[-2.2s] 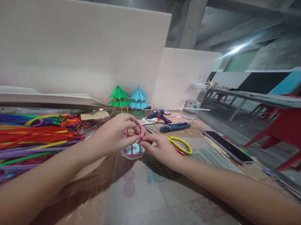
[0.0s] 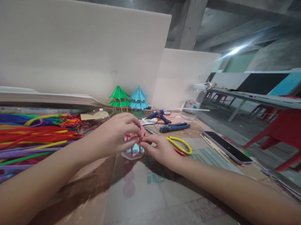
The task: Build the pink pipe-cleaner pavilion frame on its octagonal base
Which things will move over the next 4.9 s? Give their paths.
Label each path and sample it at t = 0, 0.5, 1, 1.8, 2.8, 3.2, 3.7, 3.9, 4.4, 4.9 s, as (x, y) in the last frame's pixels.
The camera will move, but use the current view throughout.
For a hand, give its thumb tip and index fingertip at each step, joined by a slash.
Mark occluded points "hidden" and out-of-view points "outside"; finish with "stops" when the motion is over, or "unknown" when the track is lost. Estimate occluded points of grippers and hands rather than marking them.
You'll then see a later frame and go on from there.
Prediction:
pink pipe-cleaner pavilion frame with octagonal base: (134, 142) (133, 140) (131, 143) (130, 148) (133, 152) (133, 154) (129, 148) (130, 148) stops
left hand: (141, 136)/(142, 138) (128, 116)/(126, 121) (121, 112)/(110, 121) (124, 165)/(114, 133) unknown
right hand: (139, 143)/(136, 147) (143, 140)/(142, 145) (151, 129)/(157, 137) (148, 141)/(146, 141) (148, 142)/(145, 141) unknown

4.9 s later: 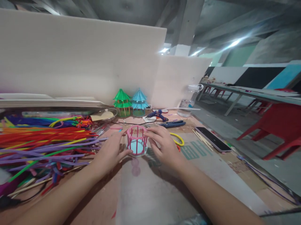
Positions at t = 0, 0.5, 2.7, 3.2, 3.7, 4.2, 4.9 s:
left hand: (132, 149)/(130, 130) (131, 147)/(129, 128) (130, 143)/(130, 130) (132, 146)/(137, 135) (130, 145)/(137, 138) (130, 146)/(137, 141) (134, 145)/(135, 138)
right hand: (151, 139)/(142, 136) (152, 140)/(142, 136) (155, 134)/(154, 141) (140, 153)/(138, 154) (141, 150)/(138, 154) (141, 150)/(138, 153) (144, 135)/(141, 135)

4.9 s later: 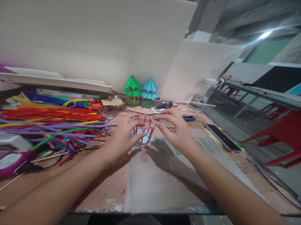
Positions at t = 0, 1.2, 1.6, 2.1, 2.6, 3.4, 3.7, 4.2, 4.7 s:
pink pipe-cleaner pavilion frame with octagonal base: (143, 131) (143, 134) (143, 134) (143, 131) (143, 126) stops
left hand: (143, 132)/(145, 126) (145, 134)/(148, 130) (144, 134)/(148, 130) (145, 134)/(138, 110) (142, 131)/(135, 110) (144, 136)/(140, 114) (143, 136)/(141, 116) (144, 135)/(141, 115) (143, 135)/(141, 117)
right hand: (157, 122)/(153, 122) (149, 132)/(145, 134) (148, 132)/(144, 134) (154, 122)/(150, 118) (146, 121)/(145, 121) (148, 124)/(146, 125) (148, 123)/(146, 126) (151, 121)/(147, 119) (150, 123)/(149, 124)

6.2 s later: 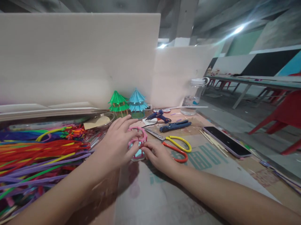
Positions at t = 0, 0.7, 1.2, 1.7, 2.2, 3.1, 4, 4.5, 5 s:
left hand: (139, 140)/(141, 138) (139, 139)/(140, 140) (140, 140)/(141, 138) (141, 141)/(141, 143) (141, 140)/(141, 141) (140, 139)/(141, 138) (141, 142)/(140, 143) (138, 141)/(140, 138) (140, 142)/(141, 144)

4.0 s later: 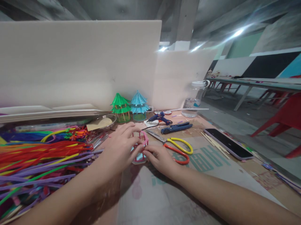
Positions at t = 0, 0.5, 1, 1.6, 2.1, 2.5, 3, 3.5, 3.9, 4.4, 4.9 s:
left hand: (143, 143)/(142, 144) (140, 143)/(142, 140) (142, 143)/(143, 146) (141, 142)/(142, 143) (133, 139)/(137, 139) (138, 141)/(139, 143) (141, 143)/(143, 141) (143, 142)/(142, 143) (143, 143)/(142, 143) (142, 142)/(142, 143) (141, 140)/(143, 144)

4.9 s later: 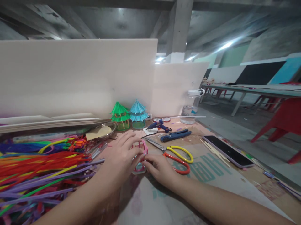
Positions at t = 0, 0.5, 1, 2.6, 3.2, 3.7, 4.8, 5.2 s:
pink pipe-cleaner pavilion frame with octagonal base: (138, 157) (138, 157) (139, 151) (137, 150) (138, 154) (137, 160) (142, 158) (143, 157)
left hand: (142, 150)/(143, 154) (143, 153)/(144, 155) (139, 156)/(130, 131) (136, 160)/(132, 144) (137, 160)/(137, 144) (134, 158)/(135, 140) (136, 159)/(138, 146) (135, 161)/(135, 141)
right hand: (142, 163)/(139, 168) (142, 163)/(139, 168) (145, 158)/(141, 161) (149, 160)/(143, 161) (147, 162)/(145, 163) (149, 159)/(147, 151) (149, 155)/(145, 155) (153, 150)/(153, 148)

